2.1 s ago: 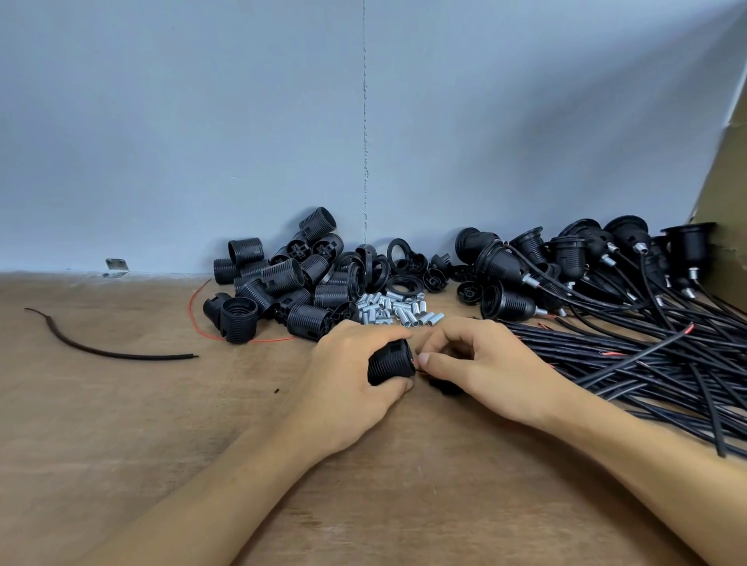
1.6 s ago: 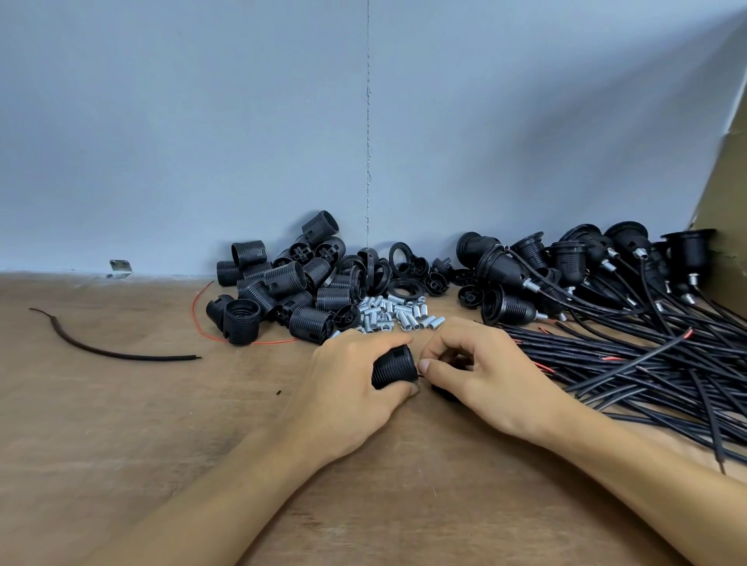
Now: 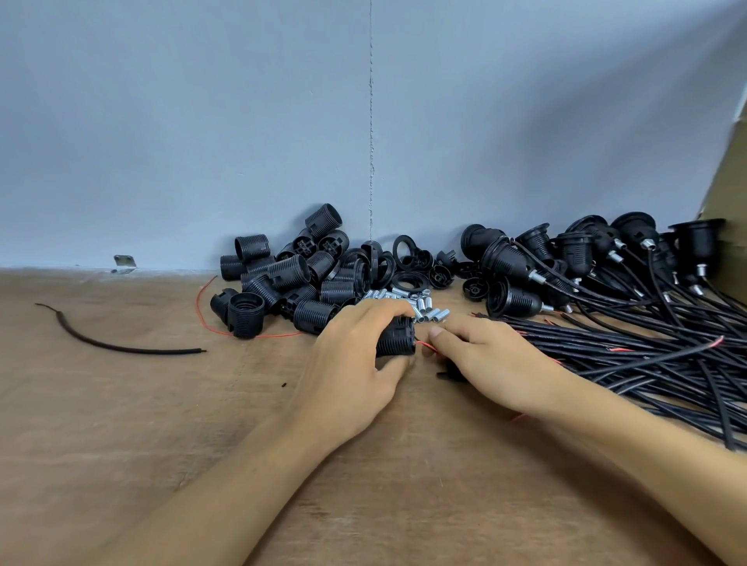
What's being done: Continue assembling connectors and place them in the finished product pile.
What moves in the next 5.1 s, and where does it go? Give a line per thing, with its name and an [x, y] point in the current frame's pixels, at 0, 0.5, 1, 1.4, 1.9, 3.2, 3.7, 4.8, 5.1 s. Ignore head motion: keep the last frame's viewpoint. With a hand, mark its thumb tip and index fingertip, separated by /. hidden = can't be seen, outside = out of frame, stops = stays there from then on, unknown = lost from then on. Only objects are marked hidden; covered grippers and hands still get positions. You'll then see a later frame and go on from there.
black threaded socket body: [394, 336] [392, 345] [396, 346] [395, 345] [395, 350] [402, 359] [405, 360] [389, 341] [403, 350]
black socket cap with cable: [453, 370] [453, 373] [456, 377] [463, 364] [468, 354] [466, 351] [470, 350] [467, 355] [446, 352]
left hand: [408, 355]/[413, 318] [412, 362]/[396, 329] [414, 366]/[401, 330] [400, 361]/[408, 328] [402, 361]/[407, 334] [424, 378]/[416, 347] [427, 379]/[416, 349] [416, 358]/[407, 313] [429, 371]/[412, 333]
right hand: [429, 330]/[437, 364] [426, 337]/[418, 342] [426, 341]/[428, 349] [431, 344]/[433, 348] [428, 339]/[428, 344] [427, 341]/[439, 364] [430, 340]/[437, 361] [451, 383]/[443, 328] [442, 373]/[429, 331]

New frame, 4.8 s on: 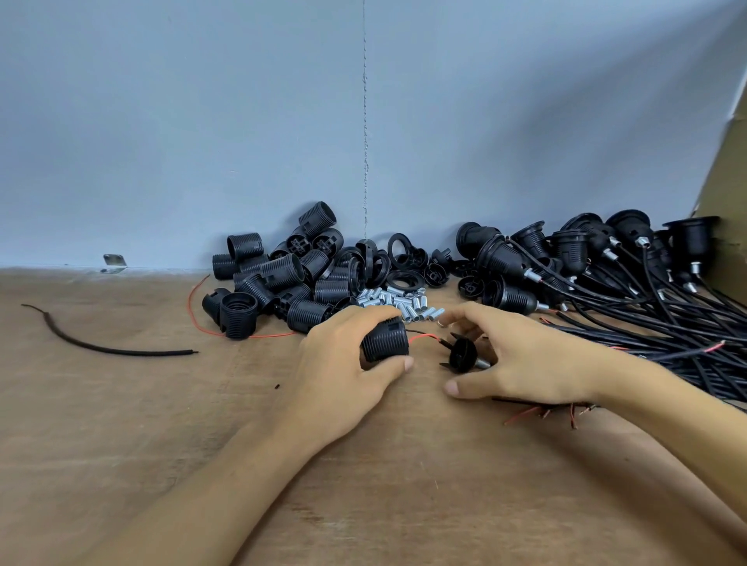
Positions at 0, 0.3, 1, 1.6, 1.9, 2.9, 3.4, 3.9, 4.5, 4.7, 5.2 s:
black threaded socket body: [384, 341] [398, 350] [387, 344] [382, 344] [385, 347] [382, 340] [384, 341] stops
black socket cap with cable: [462, 355] [441, 351] [427, 347] [430, 347] [428, 344] [422, 340] [424, 337] [417, 341] [415, 344] stops
left hand: [411, 358]/[402, 313] [424, 371]/[407, 333] [424, 346]/[411, 335] [422, 366]/[410, 332] [426, 358]/[414, 329] [380, 298]/[397, 331] [393, 305]/[395, 338] [441, 353]/[411, 331] [440, 345]/[412, 329] [441, 348]/[410, 329] [437, 354]/[414, 336]
right hand: [446, 383]/[438, 327] [437, 373]/[424, 330] [424, 367]/[418, 332] [433, 366]/[422, 333] [432, 360]/[418, 328] [420, 357]/[411, 313] [424, 351]/[409, 311] [427, 365]/[405, 323] [418, 372]/[398, 328] [419, 374]/[402, 328] [417, 375]/[395, 323]

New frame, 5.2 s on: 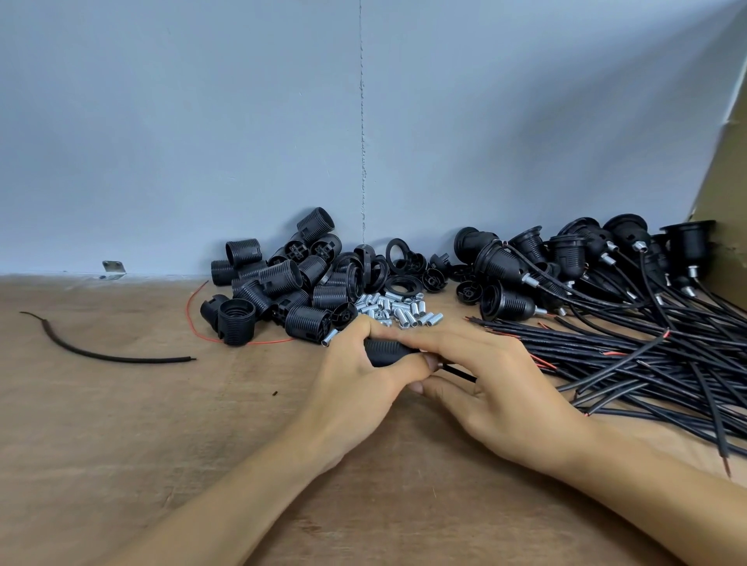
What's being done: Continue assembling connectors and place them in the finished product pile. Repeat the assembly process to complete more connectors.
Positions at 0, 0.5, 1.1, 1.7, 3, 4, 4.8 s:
black threaded socket body: [384, 351] [391, 349] [413, 359] [413, 353] [410, 329] [416, 329] [425, 317]
black socket cap with cable: [414, 355] [420, 345] [440, 354] [444, 355] [446, 338] [451, 334] [459, 324]
black plastic ring: [404, 285] [404, 285] [404, 285] [409, 280] [387, 326] [400, 323] [411, 313]
left hand: [434, 360]/[412, 342] [419, 360]/[404, 325] [451, 363]/[417, 356] [426, 353]/[411, 320] [408, 335]/[390, 347] [413, 350]/[385, 298] [412, 360]/[388, 303]
right hand: [414, 382]/[391, 330] [444, 346]/[419, 326] [419, 298]/[411, 291] [418, 262]/[415, 265] [422, 353]/[420, 317] [430, 340]/[420, 320] [440, 328]/[427, 302]

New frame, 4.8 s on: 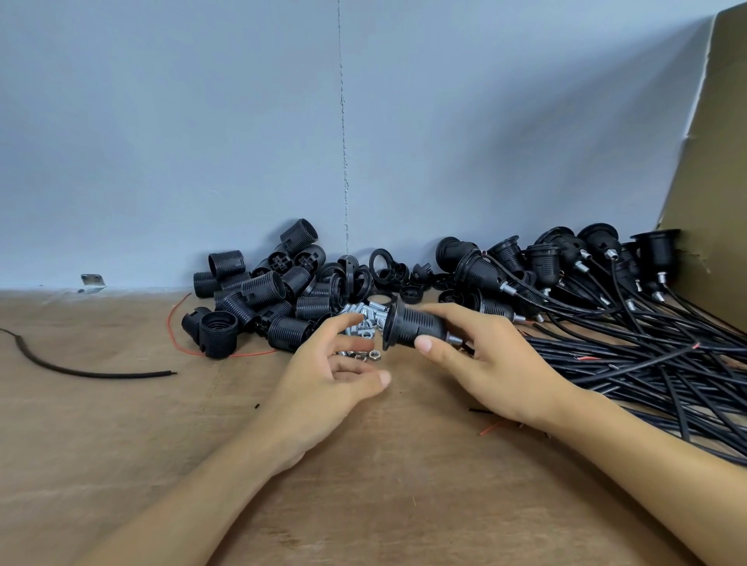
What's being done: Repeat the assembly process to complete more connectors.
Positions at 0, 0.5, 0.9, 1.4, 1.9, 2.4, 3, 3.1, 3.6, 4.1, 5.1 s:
black threaded socket body: [405, 327] [405, 334] [432, 305] [530, 236] [511, 249] [521, 251] stops
black socket cap with cable: [438, 333] [437, 336] [466, 309] [553, 247] [547, 254] [542, 262] stops
black plastic ring: [391, 323] [391, 332] [417, 306] [518, 231] [514, 237] [510, 243] stops
small threaded metal tube: hidden hidden hidden hidden hidden hidden hidden hidden [384, 322] [391, 355] [386, 340]
small metal nut: hidden hidden hidden hidden hidden hidden hidden hidden hidden [361, 351] [374, 342]
left hand: [393, 369]/[369, 314] [381, 374]/[371, 323] [379, 374]/[384, 358] [379, 371]/[386, 361] [380, 371]/[389, 363] [374, 369]/[385, 360] [354, 355]/[361, 337] [363, 350]/[370, 339] [360, 346]/[368, 338] [359, 353]/[363, 350] [372, 350]/[375, 341]
right hand: [419, 337]/[407, 312] [415, 344]/[407, 312] [445, 320]/[438, 276] [536, 260]/[555, 231] [510, 270]/[521, 231] [425, 342]/[418, 332] [400, 336]/[394, 320] [388, 327]/[383, 300] [383, 323]/[375, 307] [388, 351]/[391, 346] [385, 347]/[389, 336]

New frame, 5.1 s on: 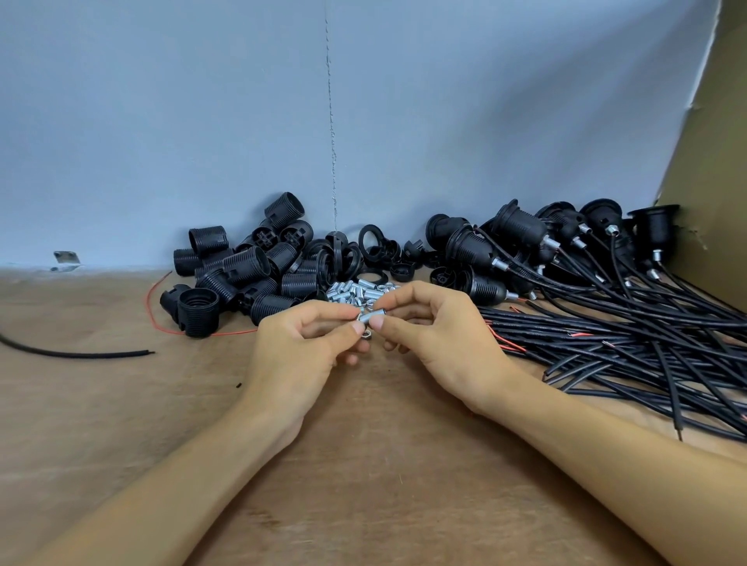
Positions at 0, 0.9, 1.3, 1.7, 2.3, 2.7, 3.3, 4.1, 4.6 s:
small metal nut: [362, 319] [368, 323] [370, 324] [374, 317] [380, 316] [381, 316] [377, 325] [376, 319] [371, 330]
left hand: [360, 326]/[362, 317] [371, 330]/[366, 318] [379, 335]/[371, 310] [384, 341]/[365, 303] [379, 326]/[366, 309] [386, 325]/[368, 311] [382, 324]/[383, 325] [297, 318]/[281, 276] [290, 313]/[277, 286]
right hand: [373, 323]/[377, 312] [380, 290]/[388, 349] [379, 303]/[391, 340] [383, 299]/[386, 339] [384, 299]/[387, 337] [383, 300]/[391, 338] [377, 304]/[390, 344] [381, 303]/[391, 339] [378, 326]/[381, 327]

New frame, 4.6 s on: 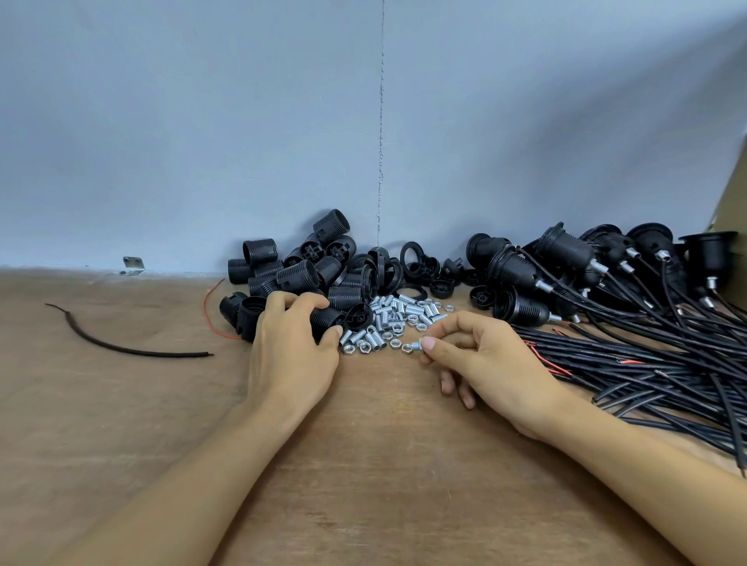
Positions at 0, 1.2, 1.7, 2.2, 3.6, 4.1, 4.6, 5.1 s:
small threaded metal tube: [417, 345] [428, 328] [428, 333] [428, 338] [427, 338] [435, 325] [433, 312] [434, 317]
small metal nut: [416, 345] [425, 327] [423, 331] [425, 338] [423, 338] [427, 326] [431, 312] [432, 317]
black threaded socket body: [324, 323] [372, 346] [372, 347] [370, 344] [379, 351] [379, 351] hidden hidden
black domed socket cap: [357, 316] hidden hidden hidden [362, 312] [421, 333] [411, 309] [412, 324]
left hand: [335, 325]/[325, 298] [397, 356]/[383, 320] [400, 358]/[384, 315] [402, 319]/[379, 307] [375, 299]/[382, 290] [420, 338]/[422, 304] [406, 315]/[406, 315] [404, 335]/[402, 330]
right hand: [422, 342]/[425, 343] [434, 331]/[435, 324] [431, 336]/[432, 329] [433, 336]/[434, 334] [432, 336]/[432, 335] [435, 323]/[434, 318] [442, 312]/[440, 311] [441, 316]/[437, 311]

